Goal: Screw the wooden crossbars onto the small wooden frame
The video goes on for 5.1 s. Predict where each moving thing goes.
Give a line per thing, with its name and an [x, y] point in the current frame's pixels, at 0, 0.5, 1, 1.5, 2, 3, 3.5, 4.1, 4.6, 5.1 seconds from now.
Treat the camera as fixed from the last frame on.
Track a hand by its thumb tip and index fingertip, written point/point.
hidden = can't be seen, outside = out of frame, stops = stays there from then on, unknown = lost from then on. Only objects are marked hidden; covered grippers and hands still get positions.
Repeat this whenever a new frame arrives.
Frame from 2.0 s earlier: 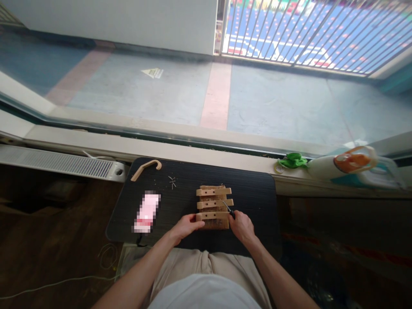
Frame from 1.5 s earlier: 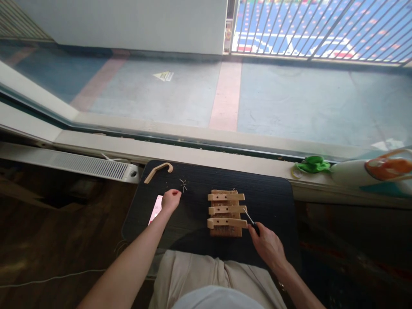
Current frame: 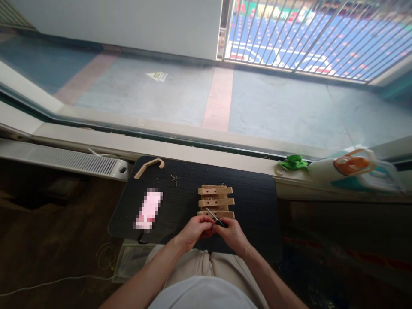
black-handled screwdriver: [218, 221] [221, 214] [216, 212] [216, 211] [220, 213] [234, 224] [236, 220] [238, 217] stops
left hand: [213, 226]/[213, 224] [205, 221]/[208, 220] [209, 223]/[209, 225] [207, 221]/[209, 223] [209, 220]/[210, 221] [213, 218]/[211, 222] [214, 215]/[212, 219] [215, 213]/[213, 217] [215, 212]/[214, 216] [217, 212]/[217, 216]
right hand: [216, 226]/[214, 228] [220, 216]/[220, 218] [216, 213]/[215, 216] [216, 212]/[215, 215] [219, 214]/[218, 217] [232, 226]/[233, 231] [234, 221]/[235, 226] [236, 217]/[234, 220] stops

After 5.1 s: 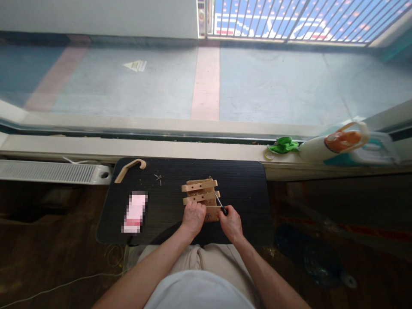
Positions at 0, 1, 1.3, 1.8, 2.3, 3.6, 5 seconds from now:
black-handled screwdriver: [223, 209] [221, 214] [214, 214] [213, 215] [209, 213] [207, 213] [204, 214]
left hand: [202, 208]/[203, 212] [204, 209]/[204, 212] [204, 209]/[204, 212] [203, 209]/[204, 213] [204, 210]/[204, 213] [187, 218]/[185, 208] [205, 210]/[204, 214]
right hand: [221, 210]/[221, 212] [223, 215]/[219, 210] [215, 215]/[211, 214] [213, 215]/[209, 215] [213, 215]/[210, 217] [209, 214]/[211, 218] [208, 218]/[206, 221]

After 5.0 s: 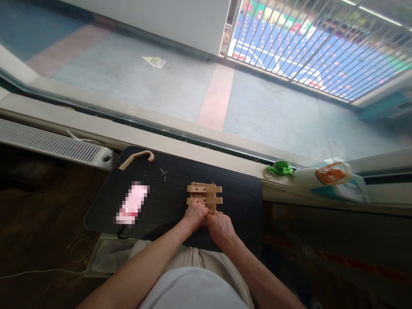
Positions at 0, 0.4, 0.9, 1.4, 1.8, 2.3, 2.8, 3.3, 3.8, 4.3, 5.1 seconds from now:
left hand: [206, 212]/[205, 216] [206, 211]/[205, 215] [205, 212]/[204, 215] [205, 211]/[205, 214] [205, 211]/[204, 215] [206, 212]/[204, 216] [206, 211]/[205, 215] [206, 212]/[204, 215] [205, 211]/[205, 215] [200, 208]/[201, 208] [204, 213]/[204, 215]
right hand: [212, 220]/[209, 223] [212, 221]/[209, 214] [213, 218]/[210, 220] [214, 220]/[208, 216] [211, 220]/[209, 219] [209, 217]/[208, 220] [210, 216]/[212, 219] [210, 217]/[210, 219] [212, 218]/[210, 219] [210, 219]/[212, 221] [207, 224]/[209, 225]

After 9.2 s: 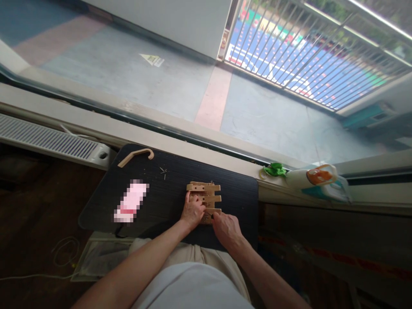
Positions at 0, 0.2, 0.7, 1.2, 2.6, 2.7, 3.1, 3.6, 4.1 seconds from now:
right hand: [215, 218]/[215, 221] [216, 218]/[216, 221] [215, 218]/[215, 221] [214, 220]/[213, 223] [210, 214]/[209, 217] stops

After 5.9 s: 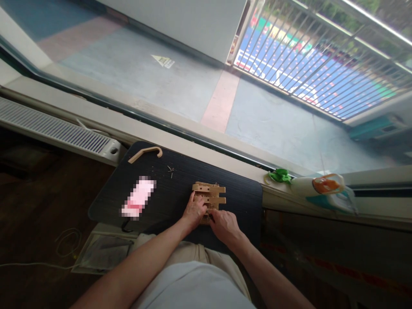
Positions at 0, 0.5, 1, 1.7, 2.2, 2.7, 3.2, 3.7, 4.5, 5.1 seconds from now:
left hand: [205, 210]/[205, 211] [205, 209]/[205, 210] [206, 210]/[206, 210] [205, 210]/[205, 210] [206, 209]/[205, 210] [206, 210]/[206, 210] [206, 210]/[206, 211] [206, 210]/[206, 210] [204, 211]/[207, 207] [190, 216]/[195, 209]

